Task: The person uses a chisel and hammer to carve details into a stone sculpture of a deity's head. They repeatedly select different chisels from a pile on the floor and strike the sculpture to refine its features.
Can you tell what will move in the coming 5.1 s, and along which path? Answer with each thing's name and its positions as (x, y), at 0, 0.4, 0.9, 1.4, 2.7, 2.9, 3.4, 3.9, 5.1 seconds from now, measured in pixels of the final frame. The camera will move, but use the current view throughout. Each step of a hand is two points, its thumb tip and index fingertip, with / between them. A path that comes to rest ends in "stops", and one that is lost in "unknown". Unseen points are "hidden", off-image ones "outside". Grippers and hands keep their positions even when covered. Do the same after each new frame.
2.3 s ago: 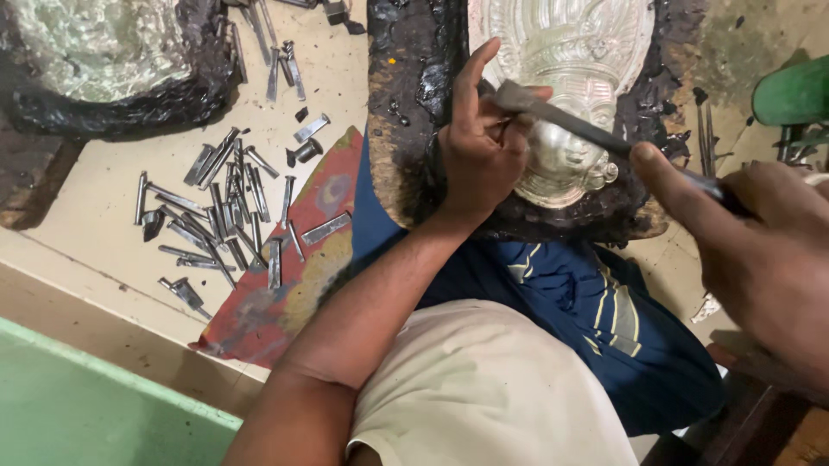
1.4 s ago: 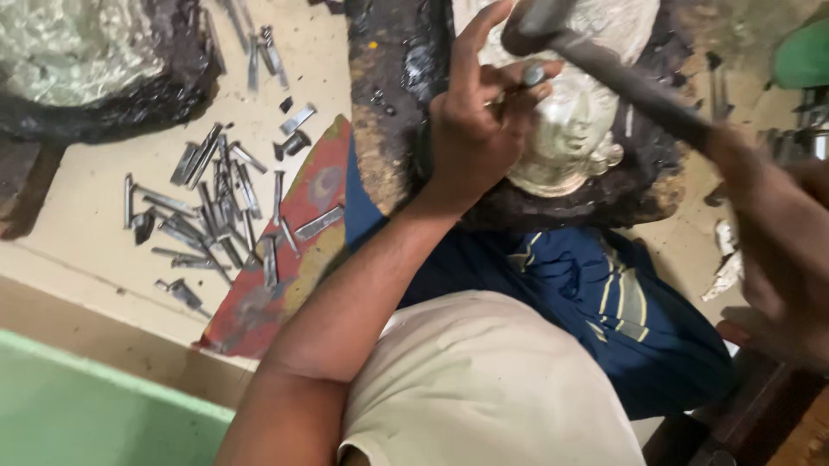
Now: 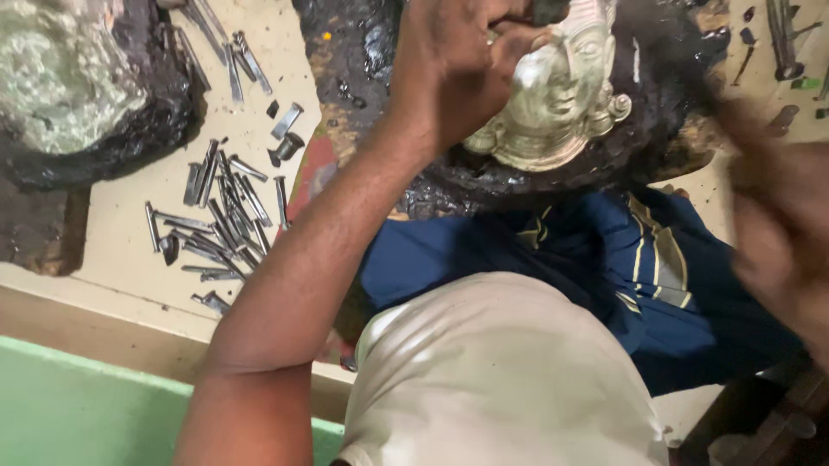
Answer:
steel hammer with dark handle: (700, 88) hidden hidden hidden hidden hidden (787, 83) (709, 75) (713, 49)
small steel chisel: (547, 13) hidden hidden hidden hidden outside (589, 7) (580, 35) (621, 9)
left hand: (539, 29)/(533, 15) (535, 32)/(529, 24) (530, 42)/(537, 46) (538, 47)/(551, 40) unknown
right hand: (717, 197)/(739, 141) (714, 203)/(735, 155) (702, 202)/(718, 161) (697, 219)/(708, 185) (690, 233)/(684, 229) (716, 240)/(700, 242) (763, 207)/(822, 146) (728, 201)/(751, 127) (724, 199)/(777, 114)

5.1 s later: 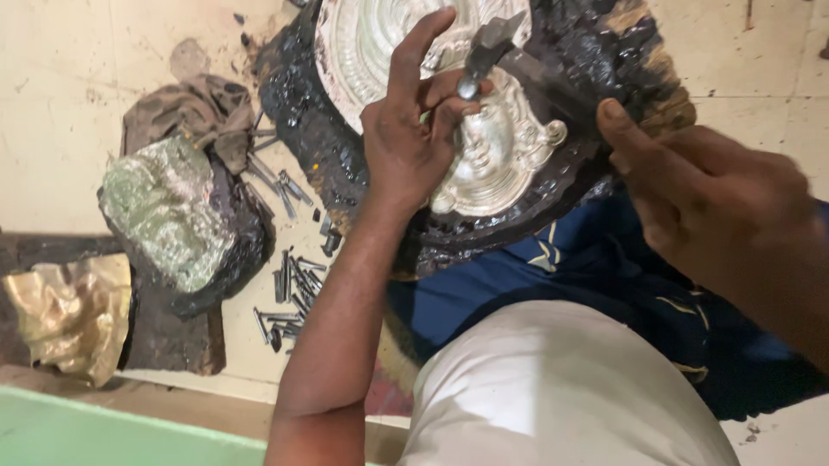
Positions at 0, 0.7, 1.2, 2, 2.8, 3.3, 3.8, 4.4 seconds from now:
steel hammer with dark handle: (554, 88) (563, 83) (579, 86) (606, 75) (613, 104) (616, 118) (677, 150) hidden
small steel chisel: (468, 91) (480, 79) (491, 75) (510, 68) (524, 69) (521, 76) (469, 20) (542, 66)
left hand: (469, 85)/(436, 22) (466, 78)/outside (474, 77)/outside (485, 75)/outside (492, 74)/(510, 40) (497, 77)/(510, 52) (526, 41)/(507, 29) (541, 86)/(533, 34)
right hand: (646, 196)/(622, 123) (636, 187)/(626, 109) (639, 182)/(643, 126) (635, 175)/(654, 114) (641, 199)/(663, 148) (649, 194)/(667, 134) (675, 193)/(694, 138) (660, 177)/(672, 129)

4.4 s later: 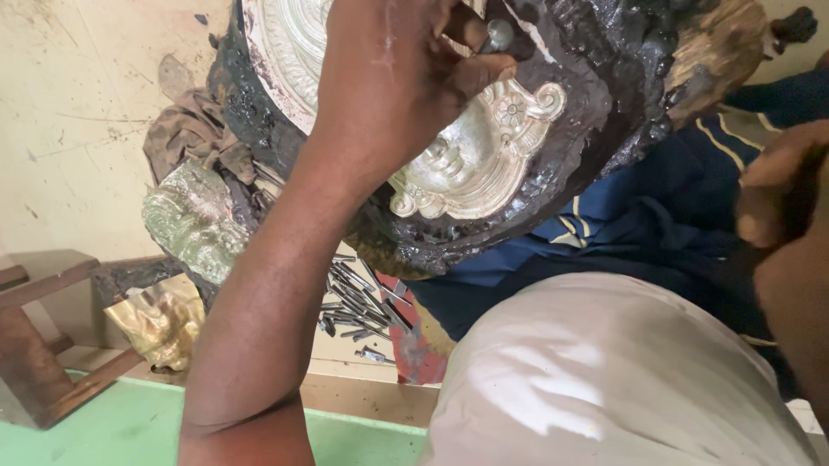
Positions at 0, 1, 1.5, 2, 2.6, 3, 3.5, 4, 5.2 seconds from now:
steel hammer with dark handle: hidden (778, 48) (490, 57) (314, 119) (300, 162) (339, 193) (311, 213) (343, 210) outside
small steel chisel: (496, 38) (240, 122) (364, 162) (361, 172) (356, 174) (360, 170) hidden hidden (202, 219)
left hand: (503, 62)/(470, 1) (246, 117)/(205, 96) (370, 170)/(338, 150) (366, 172)/(319, 160) (365, 171)/(317, 168) (368, 167)/(321, 168) (371, 166)/(322, 169) (375, 162)/(323, 169) (200, 218)/(176, 236)
right hand: (692, 152)/(706, 79) (791, 175)/(772, 177) (602, 71)/(624, 57) (413, 183)/(409, 133) (408, 244)/(434, 202) (426, 236)/(389, 211) (422, 274)/(382, 236) (439, 240)/(359, 223) outside

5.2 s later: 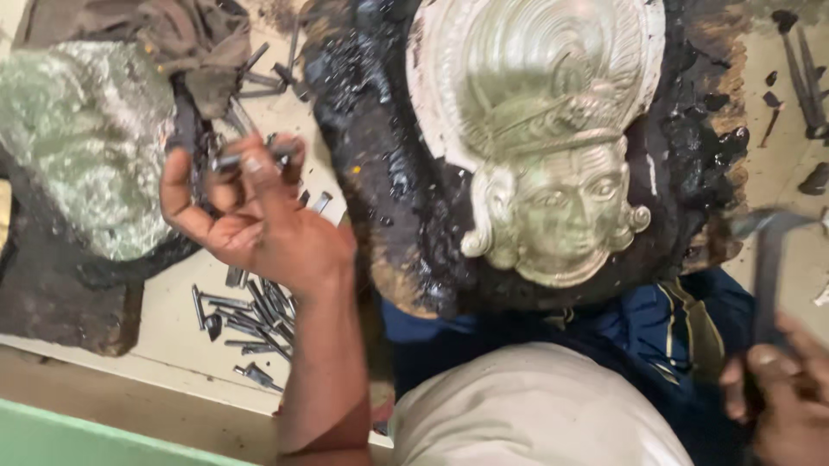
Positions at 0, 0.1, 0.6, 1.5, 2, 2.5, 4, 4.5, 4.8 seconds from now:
steel hammer with dark handle: (767, 278) (732, 296) (706, 309) (710, 266) (700, 222) hidden (633, 269) (600, 280) (638, 305)
small steel chisel: (253, 157) (271, 163) (318, 197) (705, 132) (698, 156) (704, 154) (707, 179) (726, 178) outside
left hand: (260, 155)/(194, 157) (276, 152)/(231, 147) (333, 199)/(311, 184) (682, 145)/(732, 105) (675, 160)/(741, 112) (680, 162)/(755, 98) (684, 165)/(766, 116) (675, 159)/(806, 113) outside
right hand: (747, 356)/(761, 329) (720, 360)/(727, 337) (673, 342)/(676, 325) (702, 328)/(697, 299) (711, 320)/(709, 282) (699, 326)/(702, 291) (632, 376)/(620, 385) (634, 378)/(622, 385) (657, 375)/(654, 356)

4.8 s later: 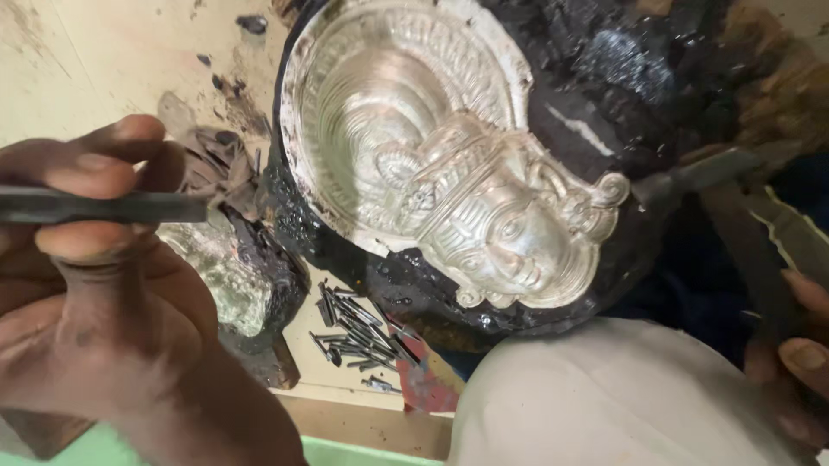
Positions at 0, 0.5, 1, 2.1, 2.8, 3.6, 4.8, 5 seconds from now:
steel hammer with dark handle: (745, 239) (742, 253) (743, 281) (774, 236) (782, 309) outside outside outside
small steel chisel: (104, 206) (295, 256) (287, 240) (288, 222) (291, 226) (270, 152) (211, 271) (292, 137)
left hand: (166, 220)/(101, 188) (285, 263)/(264, 227) (281, 241)/(261, 208) (295, 219)/(267, 213) (301, 220)/(274, 216) (224, 149)/(191, 124) (232, 266)/(216, 253) (321, 159)/(291, 125)
right hand: (787, 333)/(790, 301) (804, 342)/(777, 272) (720, 366)/(761, 278) outside outside (770, 355)/(768, 341) outside outside

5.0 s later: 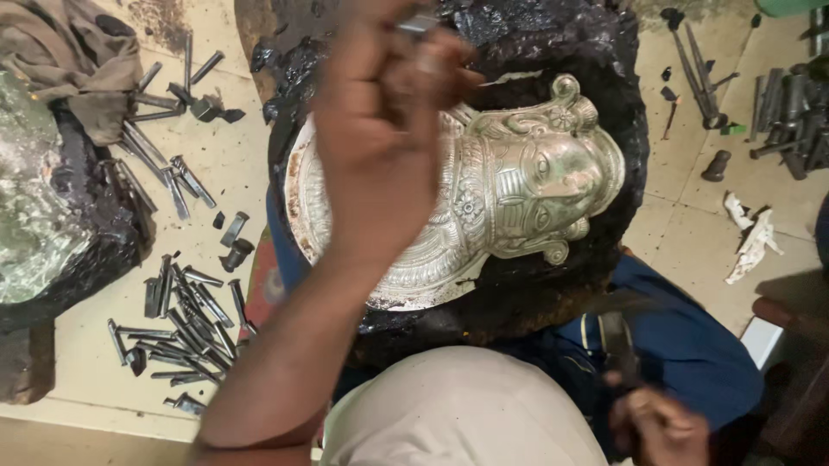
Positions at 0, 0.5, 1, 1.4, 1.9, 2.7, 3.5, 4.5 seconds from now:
steel hammer with dark handle: (619, 347) (535, 346) (566, 344) (658, 187) (659, 171) (626, 174) (684, 146) (710, 146)
small steel chisel: (414, 28) (477, 69) (509, 87) (516, 87) (516, 92) (510, 86) (511, 80) (503, 71)
left hand: (428, 63)/(421, 17) (488, 93)/(480, 35) (510, 103)/(534, 48) (506, 114)/(529, 48) (513, 110)/(521, 40) (512, 98)/(525, 39) (512, 94)/(525, 32) (507, 90)/(503, 30)
right hand: (631, 393)/(620, 390) (571, 383)/(566, 352) (596, 370)/(588, 346) (677, 251)/(698, 220) (681, 230)/(668, 187) (686, 224)/(669, 196) (704, 207)/(700, 160) (694, 227)/(675, 186)

